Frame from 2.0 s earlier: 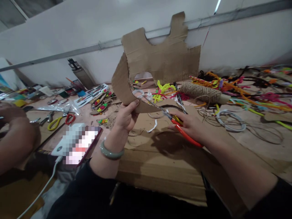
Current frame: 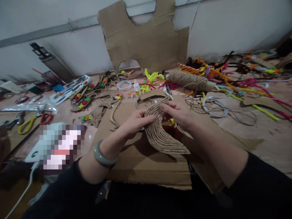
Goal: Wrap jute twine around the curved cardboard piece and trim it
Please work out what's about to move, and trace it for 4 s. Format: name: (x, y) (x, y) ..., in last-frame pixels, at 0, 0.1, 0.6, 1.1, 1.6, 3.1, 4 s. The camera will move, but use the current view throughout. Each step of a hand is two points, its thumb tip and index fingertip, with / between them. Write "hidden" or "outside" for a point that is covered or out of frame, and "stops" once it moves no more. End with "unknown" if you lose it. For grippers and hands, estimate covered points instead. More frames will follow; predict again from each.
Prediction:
curved twine-covered cardboard piece: (156, 131) (156, 131) (154, 127) (146, 123) (148, 106) (157, 98) (157, 99)
left hand: (160, 117)/(158, 119) (160, 117)/(158, 119) (158, 115)/(154, 117) (155, 111)/(151, 115) (153, 111)/(151, 111) (148, 105)/(144, 110) (149, 107)/(145, 112)
right hand: (156, 105)/(163, 114) (157, 104)/(163, 112) (167, 91)/(168, 103) (158, 105)/(164, 110) (166, 97)/(170, 100) (167, 99)/(169, 100) (165, 100)/(168, 101)

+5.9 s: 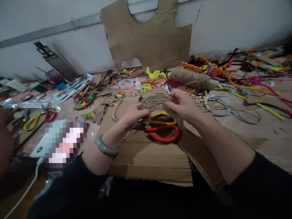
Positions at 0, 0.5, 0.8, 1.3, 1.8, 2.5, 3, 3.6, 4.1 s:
curved twine-covered cardboard piece: (159, 102) (159, 100) (159, 100) (161, 97) (161, 98) (161, 102) (162, 100) (163, 94) (163, 93)
left hand: (150, 112)/(150, 114) (151, 110)/(149, 112) (151, 110)/(149, 111) (150, 107)/(148, 110) (148, 98)/(148, 109) (151, 104)/(148, 110) (151, 108)/(148, 111) (150, 105)/(149, 110) (150, 106)/(145, 109)
right hand: (164, 103)/(164, 99) (165, 102)/(165, 98) (166, 102)/(165, 97) (168, 98)/(167, 93) (169, 99)/(167, 94) (166, 102)/(165, 98) (166, 101)/(165, 96) (170, 96)/(170, 90) (171, 95)/(171, 89)

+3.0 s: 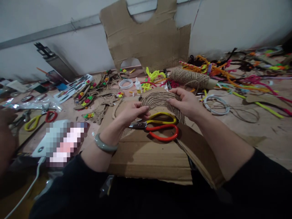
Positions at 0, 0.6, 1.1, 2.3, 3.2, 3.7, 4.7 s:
curved twine-covered cardboard piece: (162, 99) (163, 94) (163, 92) (150, 96) (155, 86) (158, 77) (158, 76)
left hand: (151, 107)/(148, 111) (150, 104)/(149, 109) (150, 106)/(145, 109) (158, 105)/(152, 114) (160, 115)/(155, 122) (159, 111)/(155, 119) (159, 114)/(155, 119)
right hand: (166, 100)/(165, 96) (170, 96)/(169, 90) (170, 95)/(171, 89) (159, 105)/(161, 105) (162, 99)/(166, 102) (165, 96)/(168, 98) (165, 95)/(169, 97)

